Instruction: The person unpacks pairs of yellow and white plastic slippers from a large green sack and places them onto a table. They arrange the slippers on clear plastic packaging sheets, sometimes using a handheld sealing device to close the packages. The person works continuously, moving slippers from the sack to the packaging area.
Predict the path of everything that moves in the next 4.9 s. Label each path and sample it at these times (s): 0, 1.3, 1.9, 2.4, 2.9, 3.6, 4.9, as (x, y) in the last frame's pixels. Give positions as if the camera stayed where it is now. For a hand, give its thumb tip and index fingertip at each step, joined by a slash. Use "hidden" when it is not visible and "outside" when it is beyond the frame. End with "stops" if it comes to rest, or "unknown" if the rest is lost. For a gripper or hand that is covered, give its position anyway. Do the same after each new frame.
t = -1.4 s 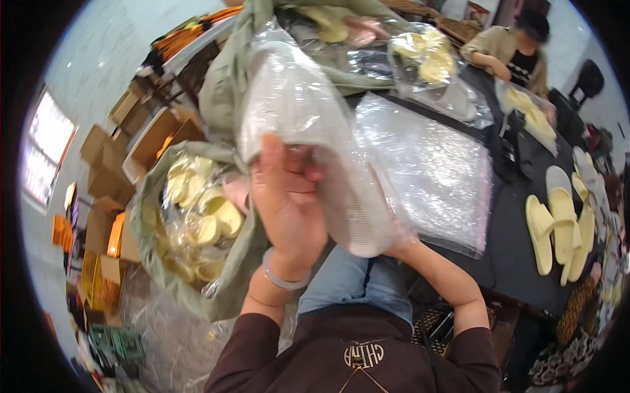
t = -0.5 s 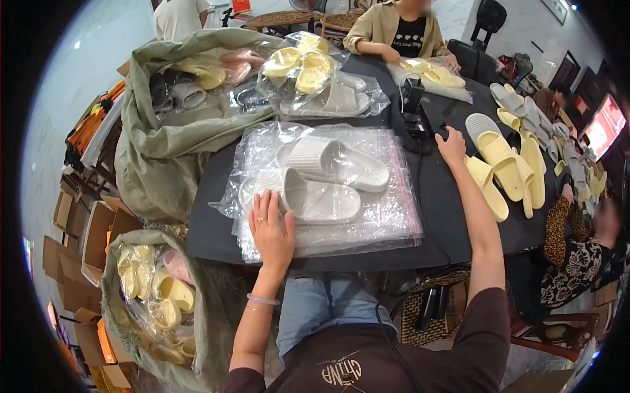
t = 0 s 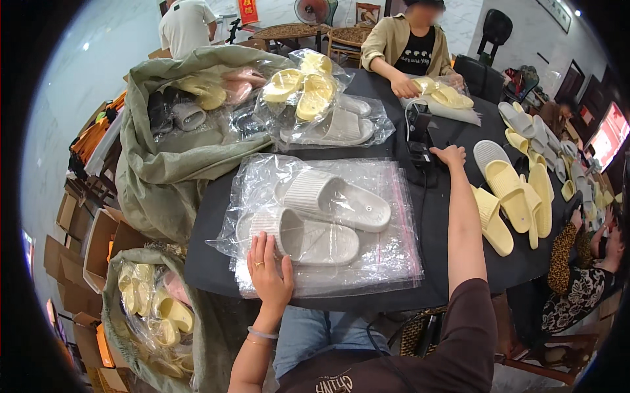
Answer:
black smartphone: (438, 147) (442, 155) (445, 163) stops
right hand: (431, 151)/(453, 147) (439, 162)/(452, 159) (447, 183)/(455, 162) (443, 183)/(450, 162) (446, 181)/(450, 163) (448, 176)/(454, 164) (445, 153)/(439, 141)

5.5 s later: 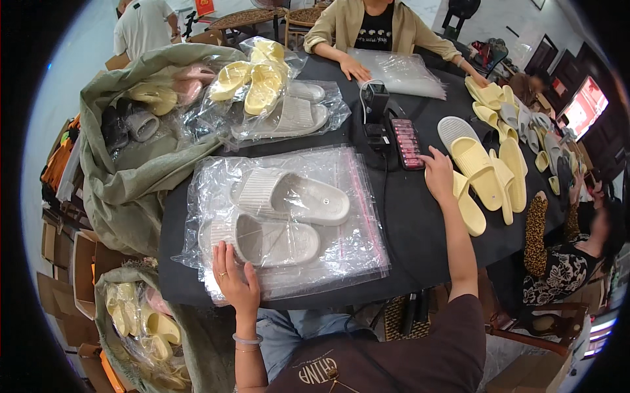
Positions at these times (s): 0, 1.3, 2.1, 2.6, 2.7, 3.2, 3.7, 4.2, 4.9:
left hand: (246, 264)/(229, 246) (234, 267)/(215, 253) (190, 255)/(181, 246) (195, 258)/(189, 250) (195, 258)/(189, 250) (196, 257)/(191, 249) (194, 256)/(190, 249) (191, 261)/(182, 252) (190, 261)/(185, 253)
right hand: (428, 163)/(423, 157) (407, 204)/(400, 196) (405, 163)/(416, 150) (403, 148)/(425, 141) (403, 148)/(424, 137) (407, 144)/(428, 131) (324, 177)/(316, 198) (335, 176)/(331, 178) (268, 200)/(291, 197)

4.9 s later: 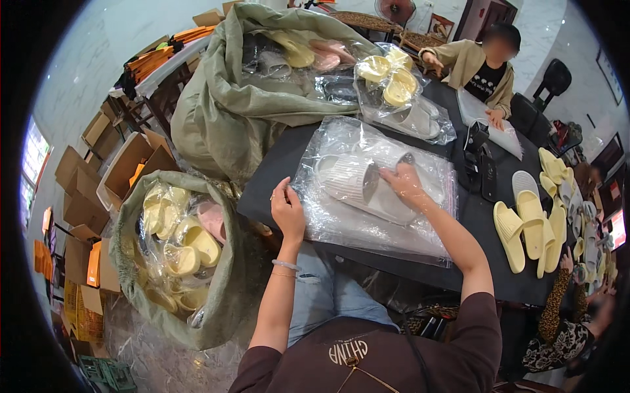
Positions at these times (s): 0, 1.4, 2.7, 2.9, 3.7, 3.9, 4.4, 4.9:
pair of white-grey slippers: (376, 181) (401, 187) (361, 184) (389, 187) (408, 187) (406, 187) (406, 187) (417, 188)
clear plastic bag: (366, 181) (369, 187) (386, 190) (380, 192) (366, 191) stops
left hand: (290, 189)/(288, 180) (324, 200)/(321, 189) (347, 218)/(341, 185) (355, 226)/(337, 182) (339, 118)/(329, 121) (328, 118)/(322, 123) (343, 174)/(338, 155) (344, 174)/(334, 154)
right hand: (381, 171)/(395, 179) (403, 185)/(400, 181) (357, 172)/(366, 173) (387, 174)/(394, 178) (404, 175)/(412, 176) (404, 175)/(411, 176) (402, 175)/(408, 176) (415, 174)/(423, 178)

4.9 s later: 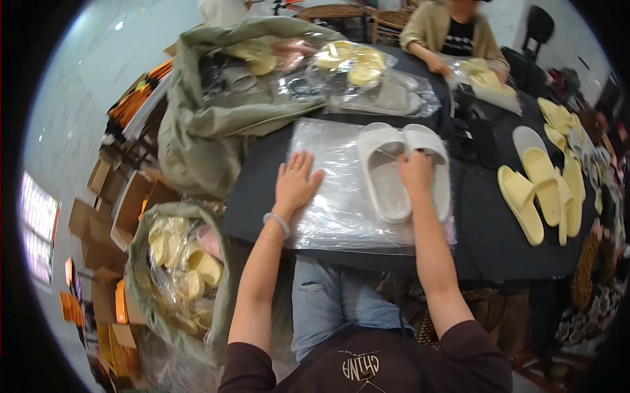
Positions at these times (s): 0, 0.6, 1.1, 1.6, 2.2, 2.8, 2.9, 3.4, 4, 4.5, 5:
pair of white-grey slippers: (404, 171) (407, 164) (406, 161) (406, 161) (407, 162) (405, 161) (406, 163) (407, 164) (411, 168) (417, 156) (501, 262)
pair of yellow slippers: (167, 241) (167, 241) (167, 241) (167, 241) (167, 241) (167, 241) (167, 241) (167, 241) (158, 232) (185, 256) (186, 253)
clear plastic bag: (168, 241) (168, 241) (168, 241) (168, 241) (168, 241) (168, 241) (168, 241) (168, 241) (148, 222) (187, 249) (191, 250)
right hand: (400, 156)/(410, 159) (408, 151)/(420, 151) (408, 148)/(418, 148) (407, 148)/(419, 147) (409, 150)/(419, 147) (407, 150)/(417, 147) (408, 150)/(418, 147) (409, 152)/(419, 151) (408, 154)/(420, 156) (419, 144)/(426, 145) (510, 253)/(511, 251)

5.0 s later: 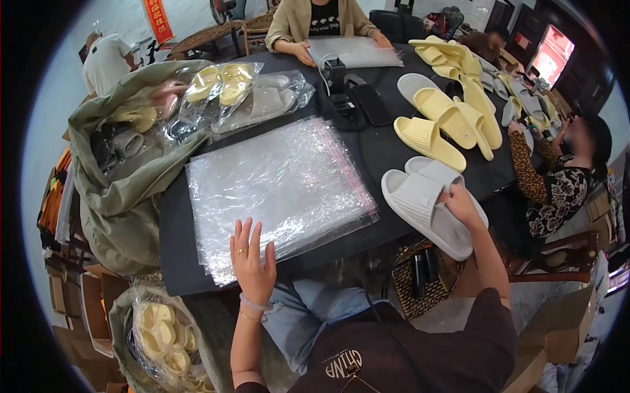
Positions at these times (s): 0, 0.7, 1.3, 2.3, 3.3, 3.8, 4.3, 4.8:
pair of white-grey slippers: (434, 203) (449, 139) stops
pair of yellow slippers: (157, 329) (157, 329) (157, 329) (157, 329) (108, 294) (230, 180) stops
clear plastic bag: (160, 324) (160, 324) (160, 324) (160, 324) (94, 261) (233, 171) (258, 175) (253, 181)
bunch of yellow and grey slippers: (443, 120) (434, 91) (428, 91) stops
left hand: (268, 246)/(259, 225) (281, 233)/(265, 216) (283, 231)/(266, 215) (194, 281)/(172, 277) unknown
right hand: (439, 192)/(439, 190) (455, 129)/(460, 126) (410, 111)/(406, 100) (269, 177)/(261, 175) (258, 185)/(252, 184) (285, 145)/(267, 148) (267, 168)/(273, 144) (314, 140)/(286, 142)

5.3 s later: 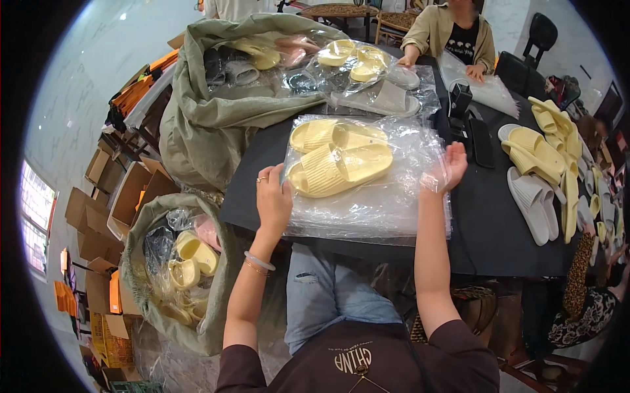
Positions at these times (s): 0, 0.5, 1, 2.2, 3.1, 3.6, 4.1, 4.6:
pair of yellow slippers: (340, 157) (340, 157) (340, 157) (346, 158) (474, 107) (314, 185) (391, 170) (397, 153)
clear plastic bag: (362, 162) (359, 165) (359, 168) (364, 175) (361, 177) (361, 177) (361, 177) (357, 182)
left hand: (290, 182)/(282, 165) (317, 182)/(294, 164) (315, 183)/(291, 165) (318, 183)/(295, 164) (340, 205)/(307, 168) (288, 185)/(295, 177) (332, 196)/(305, 169) (334, 203)/(324, 180)
right hand: (463, 154)/(457, 143) (396, 154)/(387, 146) (402, 142)/(406, 125) (341, 155)/(334, 146) (485, 91)/(476, 77) (308, 172)/(312, 168) (390, 157)/(394, 152) (400, 139)/(411, 136)

